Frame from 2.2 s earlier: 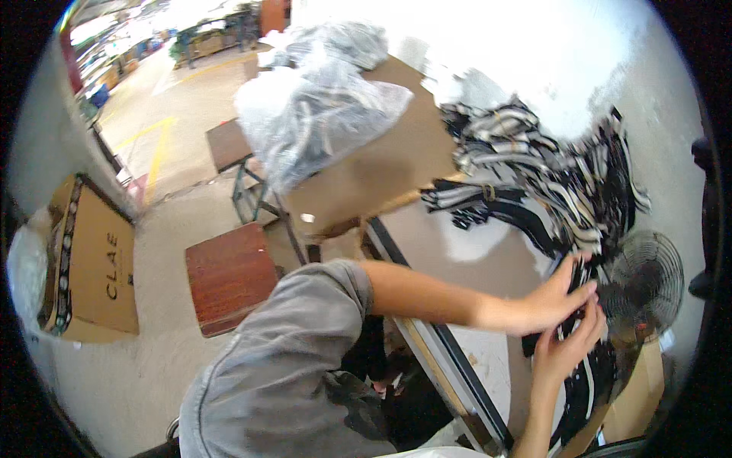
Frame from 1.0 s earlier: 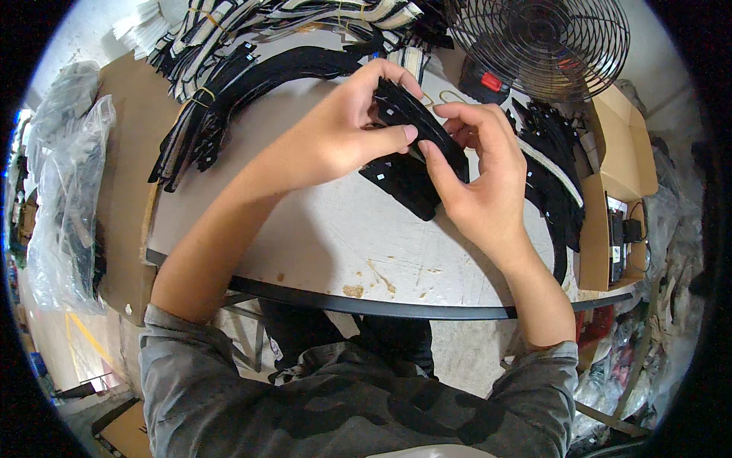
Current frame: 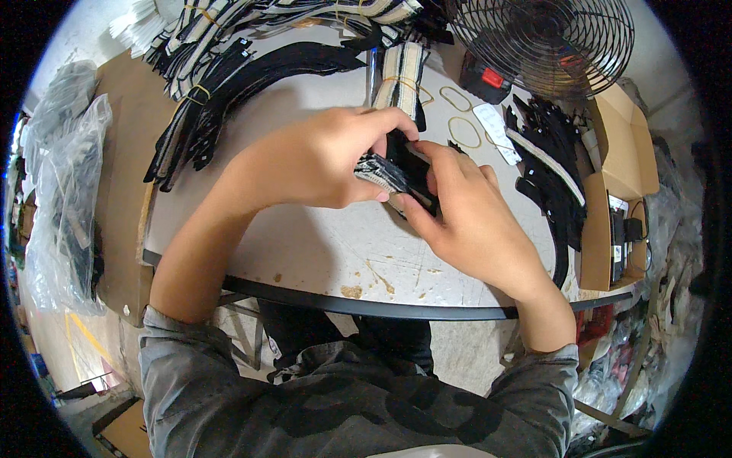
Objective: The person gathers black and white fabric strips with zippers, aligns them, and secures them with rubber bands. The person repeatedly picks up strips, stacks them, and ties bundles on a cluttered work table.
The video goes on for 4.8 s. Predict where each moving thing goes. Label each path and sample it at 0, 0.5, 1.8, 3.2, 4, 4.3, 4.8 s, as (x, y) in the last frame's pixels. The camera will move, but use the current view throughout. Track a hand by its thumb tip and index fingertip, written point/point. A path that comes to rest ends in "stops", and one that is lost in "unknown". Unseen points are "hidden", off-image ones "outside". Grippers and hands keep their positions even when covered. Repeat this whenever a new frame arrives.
bundle of black and white fabric strips: (398, 174) (394, 181) (443, 144) (421, 159) (271, 139) stops
stack of black and white fabric strips: (401, 80) (401, 80) (401, 80) (401, 80) (401, 80) (393, 90) (442, 96)
yellow rubber band: (464, 132) (464, 132) hidden (411, 148) (301, 110) (275, 103) (275, 103)
yellow rubber band: (400, 82) (400, 82) (400, 82) (400, 82) (400, 82) (391, 92) (432, 95)
left hand: (376, 193)/(403, 142) (367, 193)/(396, 144) (436, 151)/(446, 133) (400, 167)/(415, 122) (338, 55)/(329, 49) (388, 127)/(370, 78) (401, 129)/(405, 102)
right hand: (407, 201)/(424, 154) (398, 212)/(410, 158) (459, 118)/(456, 107) (577, 94)/(501, 36) (408, 155)/(388, 122) (419, 154)/(398, 140) (432, 132)/(447, 115)

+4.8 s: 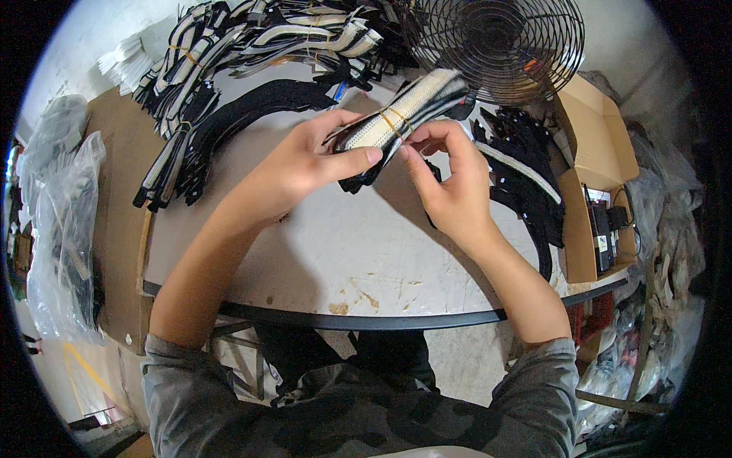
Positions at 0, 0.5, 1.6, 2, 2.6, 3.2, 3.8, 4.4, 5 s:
stack of black and white fabric strips: (397, 123) (376, 144) (301, 125) (242, 103) (220, 77) (365, 163) (361, 158) (398, 156) (397, 158)
yellow rubber band: (395, 121) (377, 151) (366, 187) (388, 158) (414, 124) (438, 131) stops
left hand: (371, 155)/(374, 129) (357, 187)/(390, 149) (288, 76)/(322, 88) (257, 62)/(264, 84) (239, 96)/(217, 82) (376, 162)/(380, 124) (371, 161)/(376, 126) (403, 183)/(402, 115) (398, 162)/(391, 125)
right hand: (401, 155)/(413, 137) (397, 164)/(400, 148) (397, 223)/(399, 216) (401, 196)/(402, 186) (412, 161)/(407, 136) (371, 190)/(387, 153) (382, 184)/(388, 147) (403, 180)/(417, 132) unknown

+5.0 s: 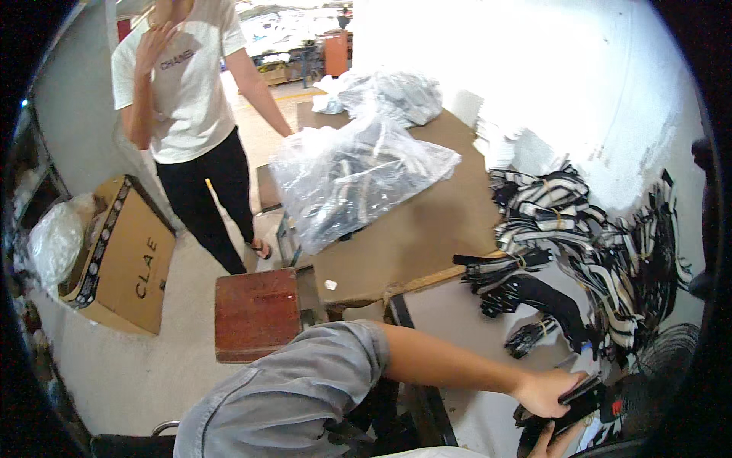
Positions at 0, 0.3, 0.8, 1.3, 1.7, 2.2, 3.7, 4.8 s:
stack of black and white fabric strips: (568, 409) (569, 404) (567, 399) (569, 402) (561, 406) (559, 401) (569, 414) (544, 399)
small stack of black fabric strips: hidden hidden hidden hidden hidden hidden (519, 363) (553, 370)
left hand: (561, 408)/(581, 385) (559, 402)/(579, 377) (564, 399)/(577, 375) (570, 401)/(585, 380) (563, 411)/(573, 390) (577, 388)/(572, 386) (526, 377)/(555, 339) (566, 398)/(565, 394)

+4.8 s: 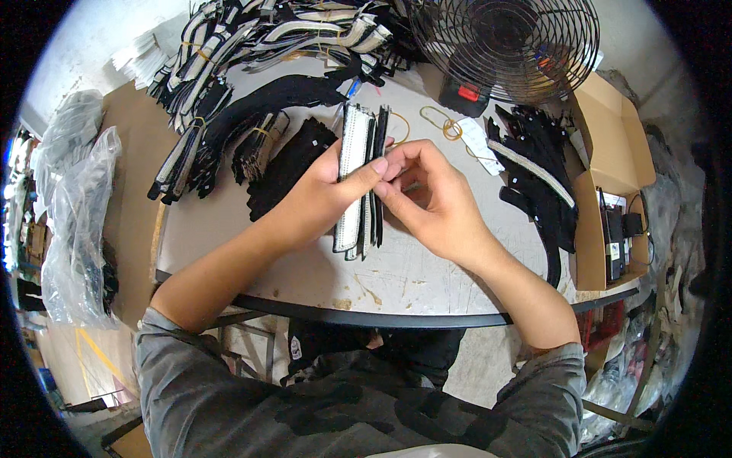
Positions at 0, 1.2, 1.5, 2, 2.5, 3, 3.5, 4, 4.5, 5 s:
stack of black and white fabric strips: (360, 180) (363, 174) (367, 172) (367, 173) (367, 173) (370, 175) (376, 171) (378, 175) (380, 171) (380, 166)
left hand: (379, 155)/(388, 148) (380, 155)/(378, 148) (383, 154)/(382, 143) (370, 147)/(376, 148) (389, 157)/(385, 140) (346, 139)/(381, 144) (364, 133)/(374, 122) (381, 164)/(392, 138) (362, 155)/(381, 130) (376, 154)/(376, 120)
right hand: (380, 187)/(390, 162) (379, 186)/(396, 170) (395, 172)/(405, 153) (388, 182)/(401, 159) (379, 190)/(393, 170) (390, 182)/(399, 164) (395, 180)/(393, 166) (380, 195)/(392, 178) (396, 176)/(402, 157) (394, 181)/(402, 162)

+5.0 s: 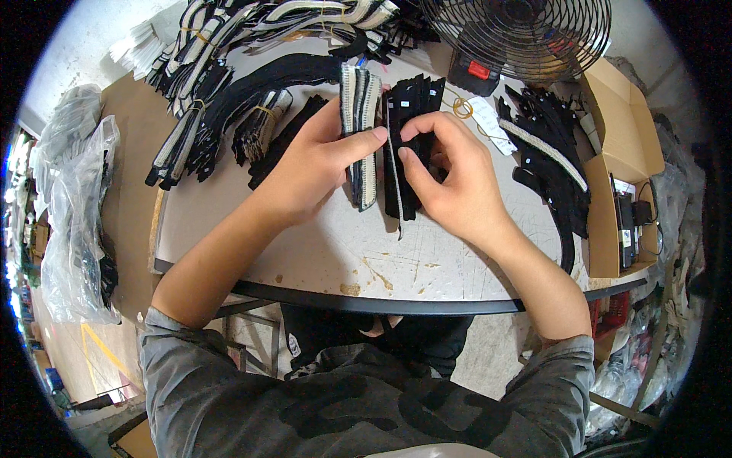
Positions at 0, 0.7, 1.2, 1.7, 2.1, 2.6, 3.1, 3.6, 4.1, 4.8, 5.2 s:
stack of black and white fabric strips: (389, 142) (389, 140) (398, 137) (436, 112) (411, 144) (409, 141) (434, 133) (426, 124) (406, 137) (375, 150) (380, 152)
left hand: (385, 129)/(383, 96) (386, 141)/(382, 93) (382, 129)/(378, 90) (366, 124)/(379, 104) (389, 123)/(402, 128) (395, 146)/(395, 133) (431, 141)/(431, 121) (420, 121)/(407, 100) (414, 114)/(400, 80) (408, 107)/(404, 84) (393, 99)/(381, 73)
right hand: (404, 158)/(412, 138) (408, 151)/(401, 134) (431, 140)/(418, 119) (429, 141)/(421, 129) (419, 142)/(431, 128) (410, 152)/(424, 129) (455, 139)/(455, 109) (438, 139)/(458, 118) (431, 159)/(428, 140) (444, 161)/(444, 148) (396, 200)/(403, 163)

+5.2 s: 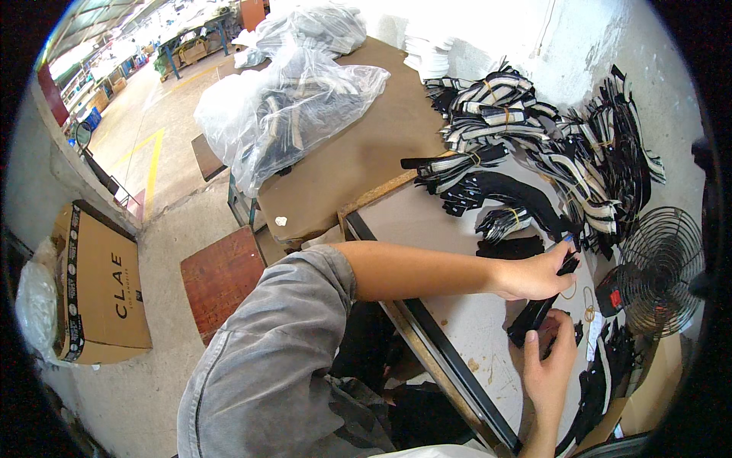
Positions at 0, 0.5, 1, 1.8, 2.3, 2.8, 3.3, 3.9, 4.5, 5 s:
stack of black and white fabric strips: (541, 302) (550, 316) (532, 309) (535, 314) (533, 316) (534, 315) (534, 316) (530, 310) (541, 309) (551, 329)
small stack of black fabric strips: (510, 248) (510, 248) (510, 248) (510, 248) (510, 248) (508, 255) (507, 261) (523, 248) (544, 253) (575, 296)
left hand: (572, 280)/(576, 257) (557, 321)/(570, 277) (524, 255)/(525, 227) (522, 274)/(516, 241) (514, 276)/(516, 241) (518, 274)/(530, 234) (511, 273)/(515, 247) (506, 258)/(506, 239) (549, 254)/(554, 230) (571, 268)/(573, 273)
right hand: (528, 335)/(548, 319) (533, 332)/(549, 321) (540, 336)/(549, 320) (535, 335)/(552, 315) (536, 332)/(551, 315) (536, 333)/(552, 316) (537, 333)/(551, 316) (531, 330)/(548, 310) (532, 327)/(554, 308) (538, 323)/(559, 306)

